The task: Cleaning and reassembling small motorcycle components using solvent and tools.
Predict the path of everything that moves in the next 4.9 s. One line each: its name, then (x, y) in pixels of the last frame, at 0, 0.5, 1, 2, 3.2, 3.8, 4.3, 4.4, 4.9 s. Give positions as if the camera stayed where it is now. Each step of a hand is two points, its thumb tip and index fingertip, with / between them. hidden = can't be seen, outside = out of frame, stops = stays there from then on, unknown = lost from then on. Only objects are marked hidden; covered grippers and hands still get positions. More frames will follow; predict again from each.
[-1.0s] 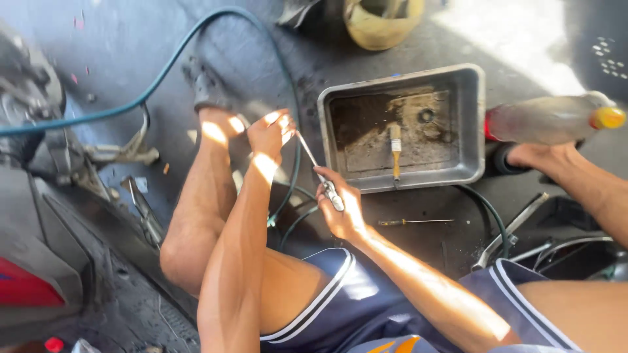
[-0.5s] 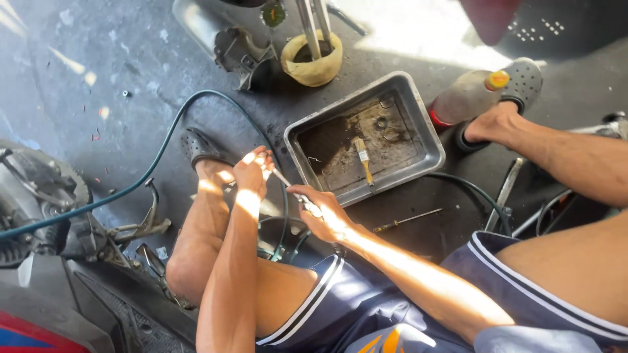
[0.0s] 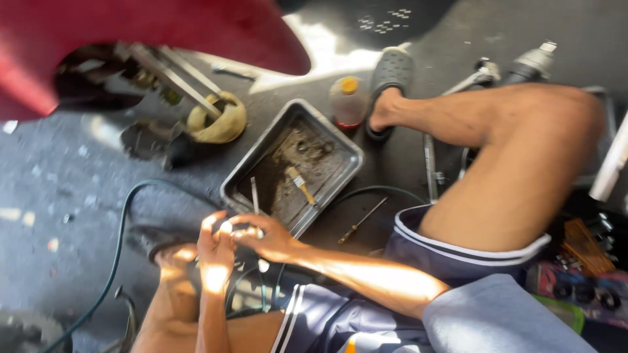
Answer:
metal air blow gun with hose: (257, 232) (266, 217) (240, 197) (240, 215) (239, 224) (239, 236) (244, 253) stops
small black round roller: hidden (618, 301) (618, 301) (618, 301) outside (622, 302) hidden hidden hidden
left hand: (222, 229)/(220, 216) (245, 182)/(263, 187) (230, 163)/(238, 181) (231, 180)/(240, 195) (231, 180)/(241, 196) (231, 187)/(241, 200) (229, 212)/(244, 227) (229, 213)/(243, 228) (230, 217)/(246, 226)
right hand: (234, 236)/(230, 222) (255, 215)/(254, 227) (424, 237)/(398, 236) (616, 307)/(626, 311) (614, 307)/outside (601, 293)/(604, 295) (558, 192)/(565, 187) (564, 187)/(571, 181) (555, 187)/(561, 173)

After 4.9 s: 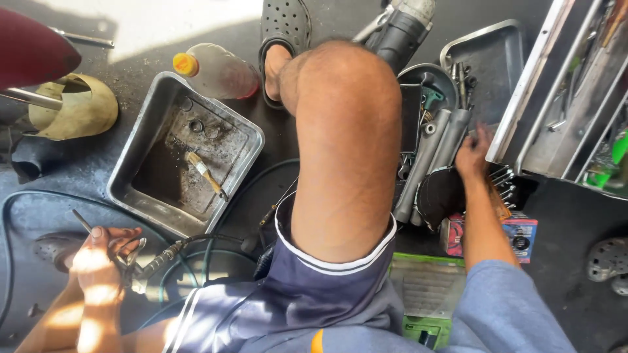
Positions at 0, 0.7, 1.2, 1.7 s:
metal air blow gun with hose: (126, 267) (186, 277) (257, 176) (298, 132)
left hand: (97, 231)/(125, 236) (192, 213)/(203, 218) (167, 221)/(175, 195) (54, 246)/(55, 221)
right hand: (470, 137)/(476, 120) (300, 207)/(278, 165) (251, 191)/(253, 178) (301, 143)/(304, 140)

